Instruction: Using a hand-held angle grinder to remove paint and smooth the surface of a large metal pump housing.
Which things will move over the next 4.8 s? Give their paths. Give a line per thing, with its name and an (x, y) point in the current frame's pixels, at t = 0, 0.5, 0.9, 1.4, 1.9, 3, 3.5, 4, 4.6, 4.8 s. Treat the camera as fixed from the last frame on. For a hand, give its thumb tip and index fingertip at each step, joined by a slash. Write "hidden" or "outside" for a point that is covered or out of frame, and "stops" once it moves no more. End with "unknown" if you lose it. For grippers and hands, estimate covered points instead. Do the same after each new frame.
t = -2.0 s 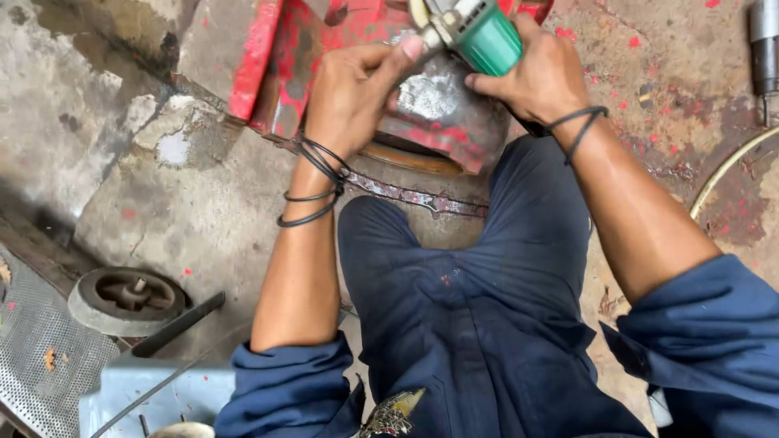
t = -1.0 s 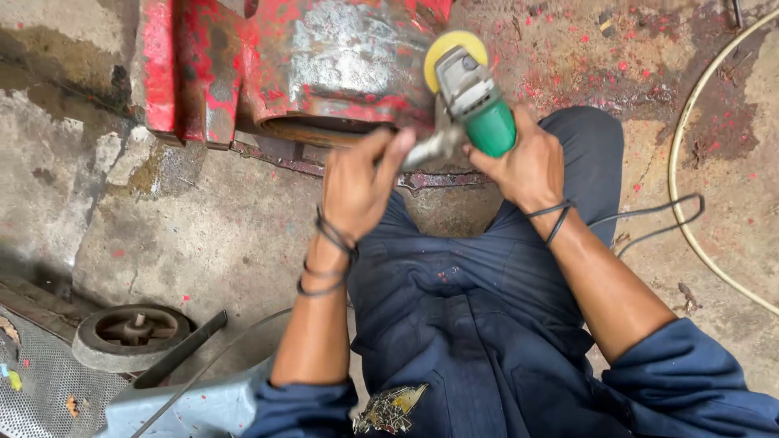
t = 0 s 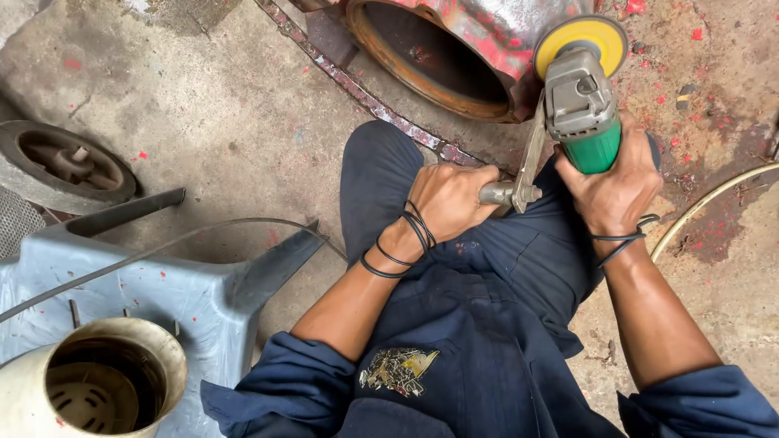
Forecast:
green angle grinder with yellow disc: (582, 124) (575, 117) (578, 113) (585, 99) (579, 104) (569, 119) (570, 115) (589, 78) (573, 106) (573, 112)
left hand: (496, 197)/(482, 187) (488, 201)/(476, 189) (492, 190)/(475, 184) (498, 179)/(479, 168) (491, 183)/(475, 176) (487, 203)/(477, 191) (485, 195)/(481, 171) (505, 175)/(493, 158) (523, 189)/(508, 180) (519, 198)/(507, 191)
right hand: (565, 147)/(614, 110) (560, 146)/(609, 103) (561, 139)/(611, 98) (563, 133)/(616, 93) (556, 144)/(611, 102) (565, 155)/(609, 114) (565, 158)/(607, 118) (595, 116)/(629, 58) (567, 127)/(601, 83) (572, 136)/(605, 95)

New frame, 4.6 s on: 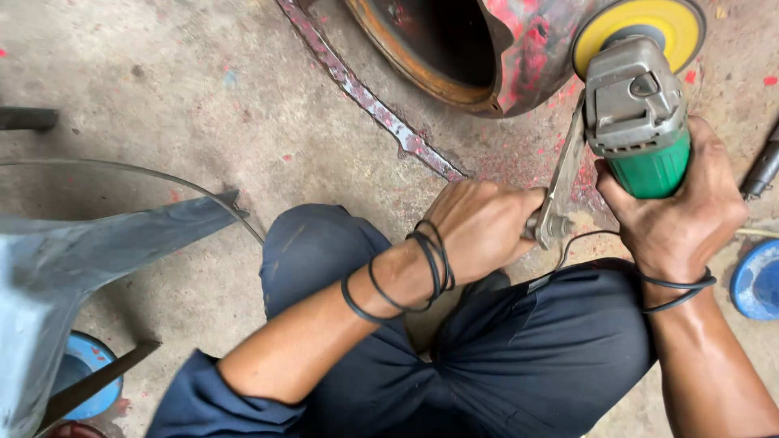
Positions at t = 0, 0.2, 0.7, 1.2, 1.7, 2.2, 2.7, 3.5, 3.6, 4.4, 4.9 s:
green angle grinder with yellow disc: (638, 139) (641, 146) (613, 147) (607, 154) (591, 142) (579, 146) (575, 152) (577, 150) (575, 151) (597, 147) (597, 147)
left hand: (540, 231)/(523, 215) (537, 244)/(521, 230) (516, 245)/(515, 227) (522, 239)/(508, 228) (509, 231)/(501, 224) (497, 232)/(489, 224) (489, 244)/(490, 231) (486, 248)/(488, 228) (486, 250)/(488, 233) (498, 239)/(505, 212) (496, 229)/(493, 217)
right hand: (610, 166)/(683, 117) (616, 178)/(686, 134) (597, 183)/(666, 140) (594, 188)/(660, 143) (594, 185)/(652, 135) (582, 184)/(640, 139) (577, 189)/(629, 138) (574, 189)/(633, 137) (573, 186)/(633, 137) (584, 182)/(647, 144) (578, 182)/(650, 140)

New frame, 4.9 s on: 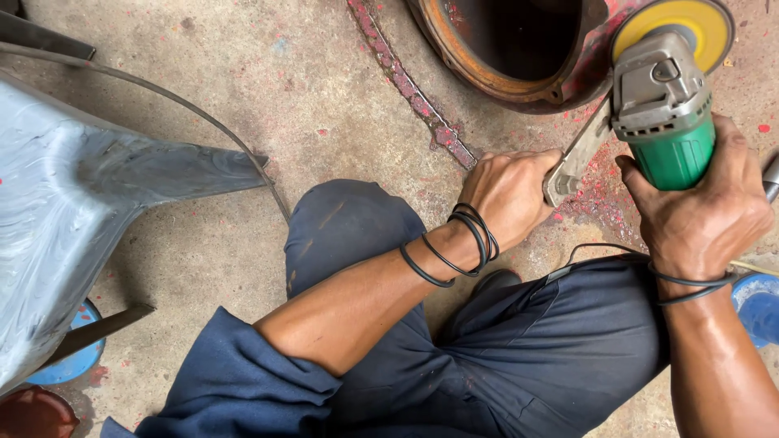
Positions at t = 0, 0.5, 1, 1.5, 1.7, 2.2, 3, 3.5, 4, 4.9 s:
green angle grinder with yellow disc: (663, 118) (652, 121) (642, 142) (630, 132) (626, 133) (687, 115) (697, 26) (699, 11) (693, 16) (664, 24)
left hand: (554, 190)/(553, 177) (544, 198)/(546, 184) (561, 209)/(549, 205) (553, 209)/(543, 205) (549, 209)/(536, 206) (575, 190)/(575, 171) (564, 129)/(548, 125) (558, 120)/(540, 113) (552, 128)/(538, 107) (534, 103)/(516, 98)
right hand: (626, 161)/(712, 117) (620, 168)/(704, 118) (633, 180)/(697, 132) (634, 174)/(696, 121) (627, 176)/(688, 121) (645, 166)/(733, 119) (656, 88)/(774, 3) (663, 89)/outside (659, 97)/(750, 27) (670, 131)/(706, 127)

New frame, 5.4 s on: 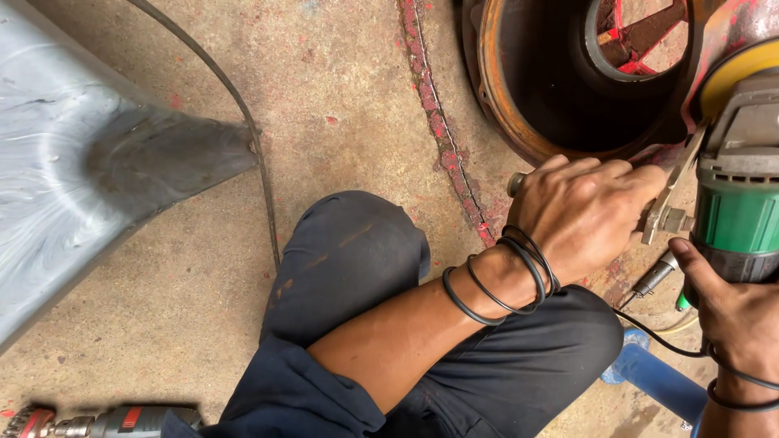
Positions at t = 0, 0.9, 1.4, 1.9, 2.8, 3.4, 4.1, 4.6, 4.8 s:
green angle grinder with yellow disc: (745, 170) (753, 162) (760, 161) (766, 155) (778, 122) outside outside outside outside
left hand: (631, 194)/(637, 189) (631, 207)/(633, 181) (638, 191)/(642, 175) (626, 178)/(636, 168) (636, 157)/(634, 139) (677, 84)/(670, 74) (681, 63)/(677, 43) (682, 34)/(705, 4) (679, 50)/(689, 16)
right hand: (682, 240)/(700, 262) (687, 235)/(711, 270) (691, 235)/(711, 285) (693, 239)/(723, 257) (725, 243)/(719, 217) (739, 195)/(742, 240) (692, 205)/outside (710, 194)/(732, 219) (706, 191)/outside

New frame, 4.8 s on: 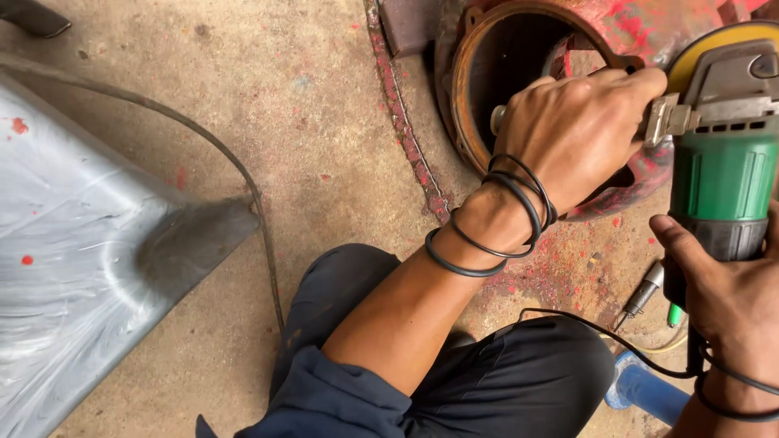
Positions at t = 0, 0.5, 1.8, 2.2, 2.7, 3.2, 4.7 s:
green angle grinder with yellow disc: (728, 129) (728, 138) (705, 176) (692, 178) (700, 187) (697, 197) (708, 235)
left hand: (632, 118)/(637, 95) (618, 156)/(616, 134) (576, 192)/(568, 187) (557, 204)/(550, 197) (584, 207)/(574, 194) (582, 217)/(576, 199) (603, 236)/(615, 223)
right hand: (667, 220)/(729, 201) (658, 233)/(728, 205) (650, 246)/(688, 276) (647, 255)/(728, 220) (651, 245)/(704, 275) (642, 258)/(704, 254) (626, 279)/(703, 269)

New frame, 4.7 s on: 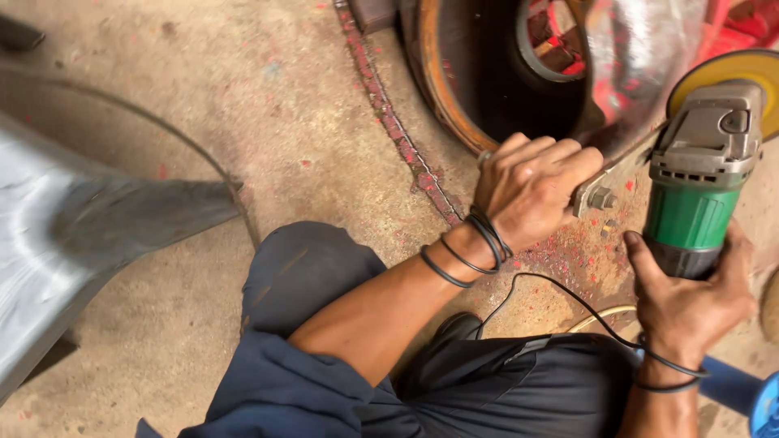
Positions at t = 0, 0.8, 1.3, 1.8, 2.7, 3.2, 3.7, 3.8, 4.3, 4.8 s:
green angle grinder with yellow disc: (702, 174) (695, 192) (665, 176) (658, 172) (651, 175) (655, 168) (684, 152) (681, 147) (640, 146) (705, 178)
left hand: (579, 188)/(582, 170) (641, 209)/(643, 193) (593, 227)/(600, 218) (586, 208)/(584, 210) (581, 239)/(578, 220) (573, 233)/(570, 220) (587, 237)/(582, 218) (587, 233)/(583, 209) (567, 207)/(557, 198) (644, 213)/(630, 218)
right hand: (631, 238)/(715, 216) (618, 224)/(684, 219) (595, 214)/(655, 194) (594, 219)/(645, 222) (589, 222)/(643, 204) (596, 213)/(656, 199) (630, 220)/(691, 181) (630, 215)/(693, 179) (587, 215)/(641, 184) (616, 212)/(682, 212)

